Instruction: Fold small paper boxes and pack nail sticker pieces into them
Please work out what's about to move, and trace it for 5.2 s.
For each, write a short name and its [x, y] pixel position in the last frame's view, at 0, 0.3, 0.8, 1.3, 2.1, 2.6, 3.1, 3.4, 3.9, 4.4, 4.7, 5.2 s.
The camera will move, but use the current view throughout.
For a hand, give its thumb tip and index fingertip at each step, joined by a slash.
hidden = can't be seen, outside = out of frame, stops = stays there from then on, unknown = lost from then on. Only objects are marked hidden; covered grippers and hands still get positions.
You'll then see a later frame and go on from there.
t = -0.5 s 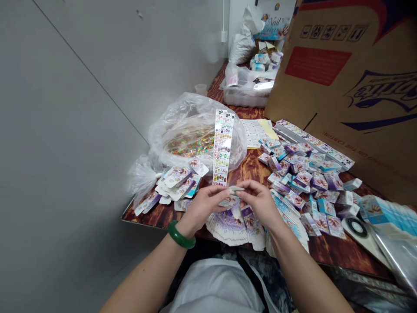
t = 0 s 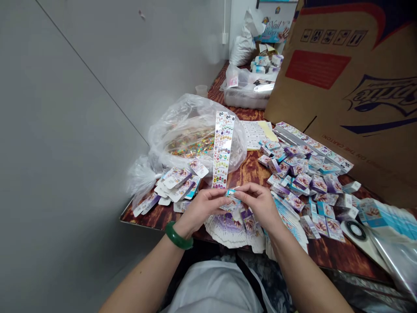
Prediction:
small blue and white paper box: [231, 197] [229, 197] [230, 192] [231, 193] [230, 195] [228, 190] [319, 164] hidden hidden hidden hidden hidden
colourful nail sticker strip: [223, 150] [223, 150] [223, 150] [223, 150] [223, 150] [223, 150] [223, 150] [223, 150] [221, 154] [222, 153] [227, 153] [248, 176]
left hand: [232, 200]/[234, 194] [231, 194]/[234, 191] [230, 194]/[231, 187] [230, 194]/[231, 186] [231, 197]/[234, 191] [231, 189]/[234, 184] [227, 166]/[216, 149] [231, 161]/[220, 143] [227, 155]/[214, 141] [219, 147]/[220, 147] [226, 150]/[226, 148] [243, 180]/[242, 173]
right hand: [233, 193]/[234, 194] [236, 198]/[231, 195] [240, 191]/[236, 188] [240, 191]/[237, 190] [238, 197]/[239, 202] [234, 199]/[230, 189] [310, 161]/[322, 155] [284, 168]/[284, 162] [269, 170]/[266, 166] [267, 171]/[265, 166] [259, 169]/[257, 165] [263, 170]/[260, 172]

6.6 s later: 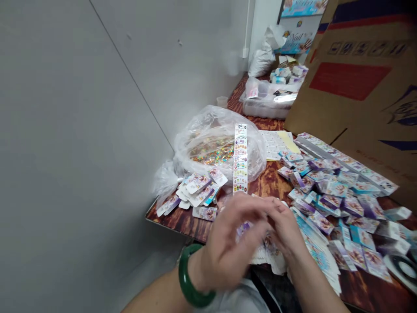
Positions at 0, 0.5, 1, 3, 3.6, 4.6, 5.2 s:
colourful nail sticker strip: [256, 204] [254, 208] [258, 203] [275, 199] [278, 189] [265, 198] hidden
small purple and white paper box: hidden hidden hidden [224, 176] [252, 197] [254, 206] [256, 204]
small shiny gold sticker piece: hidden hidden hidden [268, 203] [270, 192] [258, 200] hidden
right hand: [260, 201]/[261, 204] [256, 208]/[256, 208] [260, 202]/[258, 203] [274, 197]/[271, 199] [275, 189]/[275, 189] [263, 202]/[260, 201] [262, 209]/[258, 210]

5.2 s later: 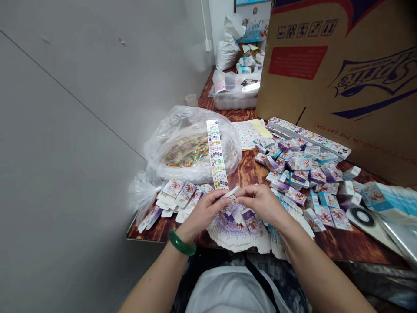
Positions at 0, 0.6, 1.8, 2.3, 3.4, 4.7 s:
colourful nail sticker strip: [217, 156] [217, 156] [217, 156] [217, 156] [217, 156] [223, 196]
small purple and white paper box: [230, 197] [231, 199] [223, 201] [225, 200] [259, 157] hidden
left hand: [231, 199]/[236, 198] [228, 201]/[233, 193] [224, 189]/[228, 189] [223, 195]/[226, 189] [216, 189]/[221, 189] [220, 197]/[222, 204]
right hand: [236, 200]/[233, 202] [236, 196]/[235, 188] [229, 195]/[224, 194] [228, 192]/[228, 194] [258, 155]/[259, 155] [239, 170]/[240, 166]

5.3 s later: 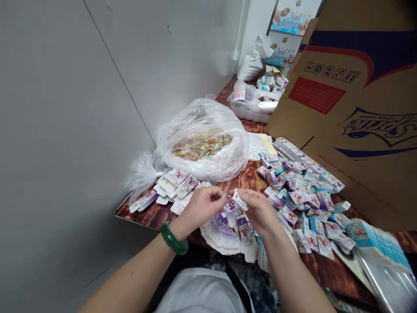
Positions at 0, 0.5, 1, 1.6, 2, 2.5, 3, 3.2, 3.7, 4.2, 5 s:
colourful nail sticker strip: [238, 200] [237, 196] [238, 193] [240, 188] [253, 194] [256, 193] [250, 197] [248, 198] hidden hidden hidden
small blue and white paper box: hidden hidden [210, 195] [210, 195] [210, 196] [221, 185] [225, 201] [225, 204] [226, 206] [225, 203] [228, 206]
small shiny gold sticker piece: hidden hidden hidden [237, 183] [249, 196] [255, 192] [247, 198] [243, 201] hidden hidden hidden
left hand: [231, 198]/[226, 204] [233, 180]/[231, 189] [221, 139]/[219, 142] [236, 187]/[237, 186] [210, 192]/[218, 190] [229, 181]/[229, 180] [233, 195]/[235, 195] [235, 196]/[236, 197] [235, 194]/[235, 197] [232, 194]/[231, 198] [238, 205]/[237, 203]
right hand: [238, 193]/[237, 198] [239, 194]/[238, 196] [240, 190]/[238, 194] [236, 187]/[234, 191] [253, 191]/[251, 194] [260, 192]/[256, 192] [250, 196]/[249, 197] [244, 199]/[244, 198] [240, 202]/[239, 204] [237, 203]/[239, 195] [238, 204]/[241, 206]

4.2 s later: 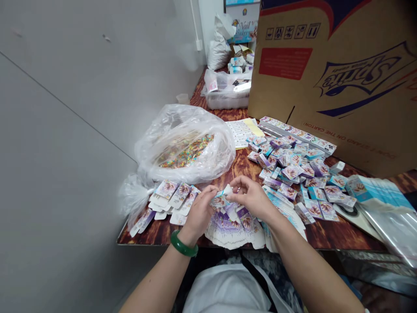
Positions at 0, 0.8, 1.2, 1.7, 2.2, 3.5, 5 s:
left hand: [219, 191]/[220, 195] [226, 200]/[227, 198] [226, 191]/[227, 192] [225, 198]/[226, 192] [221, 199]/[225, 192] [222, 203]/[223, 201] [219, 197]/[221, 192]
right hand: [226, 198]/[228, 190] [228, 199]/[232, 200] [228, 192]/[228, 189] [226, 192]/[226, 192] [228, 194]/[223, 195] [229, 202]/[219, 197] [225, 195]/[221, 199]

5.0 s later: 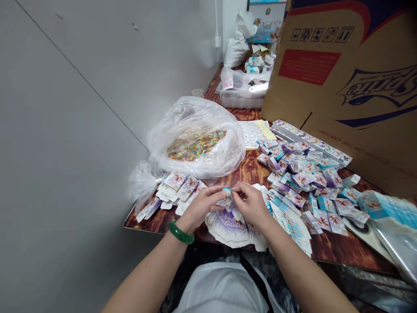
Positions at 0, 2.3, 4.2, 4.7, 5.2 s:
stack of long nail sticker strips: [297, 139] [297, 139] [300, 138] [304, 123] [259, 128]
left hand: [229, 194]/[230, 190] [225, 205]/[227, 200] unknown

